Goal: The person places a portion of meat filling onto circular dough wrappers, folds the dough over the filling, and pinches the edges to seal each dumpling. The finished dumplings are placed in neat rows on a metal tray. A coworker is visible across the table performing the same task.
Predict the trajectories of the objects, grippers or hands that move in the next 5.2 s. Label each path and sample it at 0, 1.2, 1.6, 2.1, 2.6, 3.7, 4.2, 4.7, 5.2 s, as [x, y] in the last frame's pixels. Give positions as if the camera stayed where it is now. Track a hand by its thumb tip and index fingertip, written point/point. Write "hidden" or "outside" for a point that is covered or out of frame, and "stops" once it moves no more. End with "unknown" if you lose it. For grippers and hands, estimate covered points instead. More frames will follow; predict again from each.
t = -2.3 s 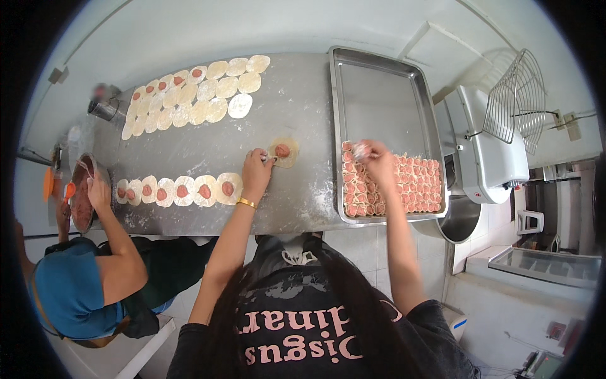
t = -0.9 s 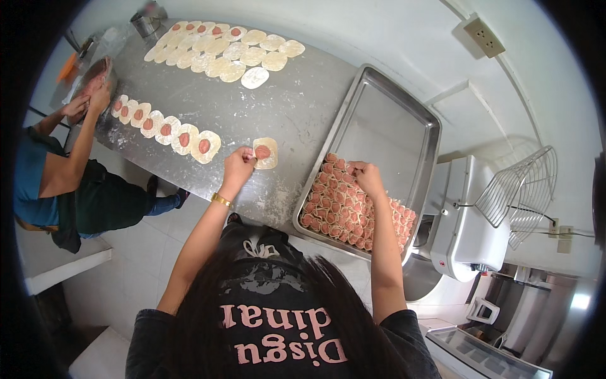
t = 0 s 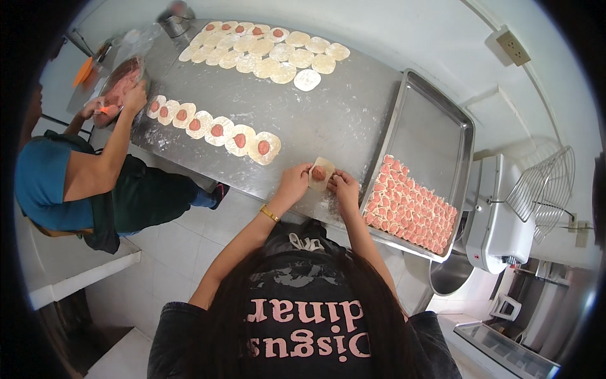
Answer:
dough wrapper with meat filling: [320, 173] [322, 188] [324, 189] [327, 190] [324, 188] [329, 186] [325, 185] [415, 170] [406, 172]
dough wrapper with meat filling: [264, 148] [264, 148] [264, 148] [264, 148] [264, 148] [264, 148] [264, 148] [264, 147] [268, 163]
left hand: [306, 170]/[309, 166] [317, 192]/[314, 185] [324, 193]/[318, 186] [323, 195]/[320, 186] [321, 194]/[320, 185] [317, 191]/[320, 182] [302, 185]/[300, 179] [254, 158]/[247, 155] [263, 173]/[257, 174]
right hand: [331, 175]/[329, 170] [331, 192]/[331, 179] [337, 192]/[334, 182] [335, 191]/[331, 182] [332, 192]/[329, 180] [332, 191]/[333, 179] [327, 192]/[325, 179] [410, 175]/[414, 163] [408, 177]/[403, 165]

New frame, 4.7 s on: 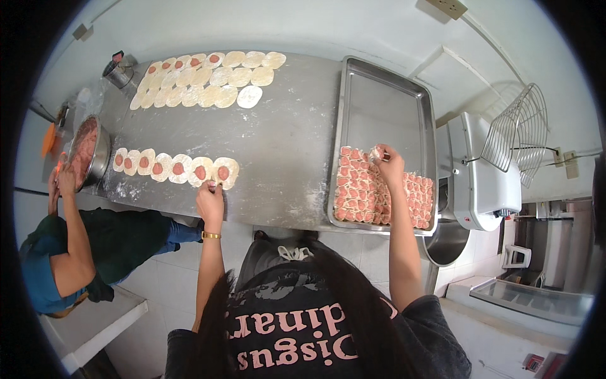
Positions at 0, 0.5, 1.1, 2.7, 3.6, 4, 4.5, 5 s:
dough wrapper with meat filling: [223, 173] [230, 187] [230, 189] [272, 195] [280, 191] [282, 200] [286, 197] [287, 198]
left hand: [219, 186]/[212, 185] [231, 197]/[225, 200] [224, 197]/[216, 197] [265, 199]/[267, 192] [274, 196]/[272, 190] [283, 201]/[275, 197] [287, 202]/[280, 196] [287, 203]/[279, 196]
right hand: [373, 160]/[375, 147] [374, 162]/[366, 152] [374, 160]/[362, 151] [282, 193]/[279, 187] [291, 195]/[288, 182] [292, 199]/[285, 187] [293, 195]/[289, 189] [295, 197]/[290, 190]

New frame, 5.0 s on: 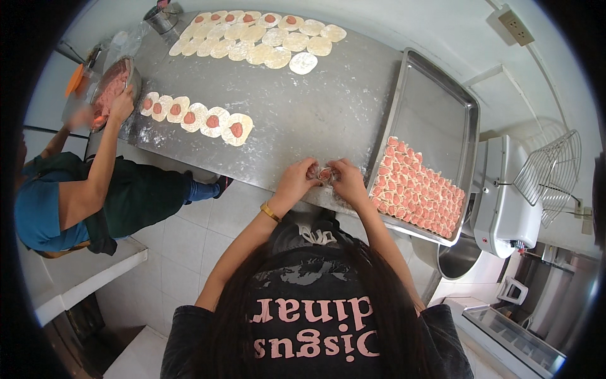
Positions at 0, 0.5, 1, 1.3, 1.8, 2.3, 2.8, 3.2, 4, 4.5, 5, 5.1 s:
dough wrapper with meat filling: [325, 174] [322, 171] [324, 171] [325, 169] [325, 169] [332, 166] [421, 156] [419, 161] [416, 161] hidden hidden hidden
dough wrapper with meat filling: [237, 129] [237, 129] [237, 129] [237, 129] [237, 129] [237, 130] [244, 138] [255, 148] [253, 150] [252, 148] [257, 150] [258, 150]
left hand: [322, 180]/[315, 170] [318, 177]/[316, 168] [318, 178]/[316, 168] [318, 177]/[318, 167] [307, 173]/[302, 165] [228, 143]/[219, 142] [244, 148]/[238, 151] [255, 158]/[249, 161] [239, 155]/[234, 154] [236, 145]/[236, 145] [244, 147]/[245, 149] [244, 147]/[246, 149]
right hand: [331, 175]/[327, 167] [330, 175]/[324, 163] [332, 170]/[327, 159] [332, 173]/[326, 160] [335, 175]/[326, 158] [337, 170]/[331, 159] [423, 161]/[423, 147] [424, 165]/[417, 155] [422, 163]/[414, 153] [403, 150]/[395, 138] [428, 162]/[417, 150] [425, 165]/[417, 152]

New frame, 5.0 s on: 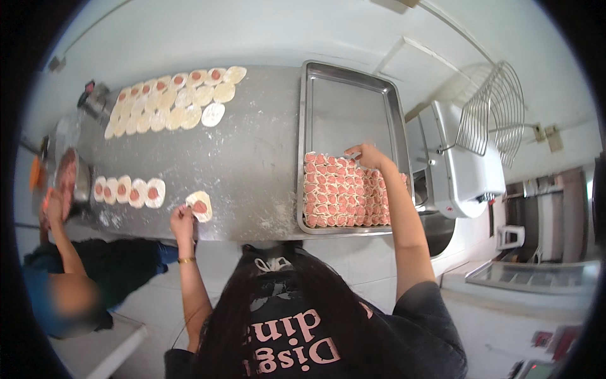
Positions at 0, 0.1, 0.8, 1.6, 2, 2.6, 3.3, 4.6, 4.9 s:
dough wrapper with meat filling: [199, 207] [200, 206] [220, 199] [222, 208] [222, 208] [222, 208] [221, 208] [240, 204] [243, 207]
left hand: [188, 207]/[189, 209] [188, 207]/[190, 208] [227, 201]/[218, 195] [330, 161]/[330, 161] [314, 158]/[318, 149] [206, 234]/[201, 230] [214, 220]/[210, 218] [230, 212]/[230, 205] [242, 214]/[237, 202]
right hand: [359, 161]/[345, 154] [357, 164]/[345, 156] [348, 162]/[336, 160] [346, 163]/[335, 158] [354, 163]/[338, 157] [342, 153]/[327, 149] [335, 155]/[321, 149] [250, 195]/[246, 187] [253, 201]/[247, 196]

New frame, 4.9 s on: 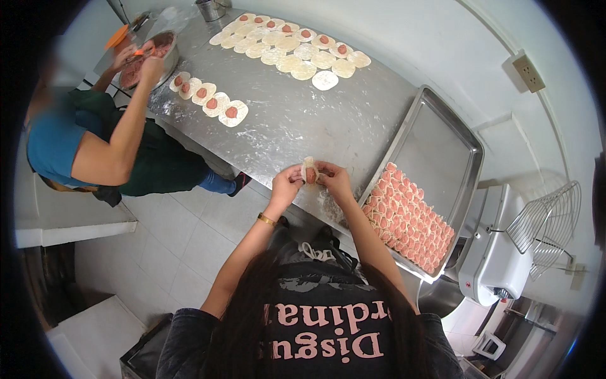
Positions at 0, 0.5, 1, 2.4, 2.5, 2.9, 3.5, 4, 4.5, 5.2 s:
dough wrapper with meat filling: [310, 173] [313, 167] [323, 166] [320, 185] [320, 185] [321, 184] stops
left hand: [302, 179]/[303, 166] [303, 171]/[303, 169] [309, 173]/[310, 163] [318, 191]/[314, 183] [320, 191]/[315, 183] [320, 191]/[317, 183] [320, 190]/[319, 180] [320, 190]/[322, 179] [320, 188]/[320, 181] [296, 172]/[293, 163]
right hand: [319, 174]/[315, 167] [324, 172]/[324, 165] [331, 173]/[332, 162] [332, 190]/[327, 179] [330, 191]/[324, 180] [331, 188]/[325, 175] stops

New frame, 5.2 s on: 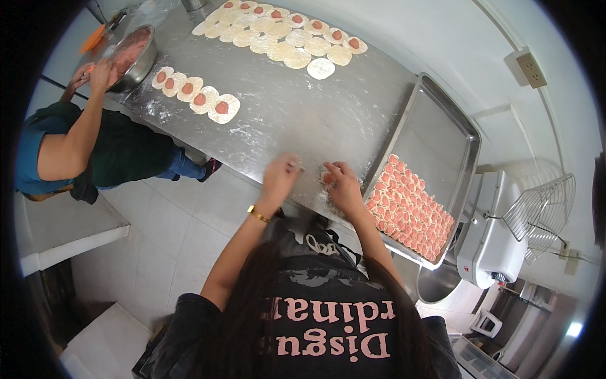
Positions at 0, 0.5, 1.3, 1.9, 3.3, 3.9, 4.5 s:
dough wrapper with meat filling: [328, 178] [387, 173] [419, 185] [420, 185] hidden hidden hidden
dough wrapper with meat filling: [223, 108] [223, 108] [259, 136] [264, 141] [319, 173] [321, 174] [321, 185]
left hand: [294, 167]/[291, 157] [213, 119]/[206, 121] [249, 144]/[246, 146] [253, 144]/[250, 142] [309, 175]/[311, 165] [311, 178]/[310, 169] [317, 190]/[314, 180]
right hand: [331, 181]/[328, 169] [388, 179]/[390, 167] [422, 189]/[419, 179] [427, 189]/[421, 181] [326, 175]/[324, 169] [327, 179]/[328, 171] [326, 185]/[325, 174]

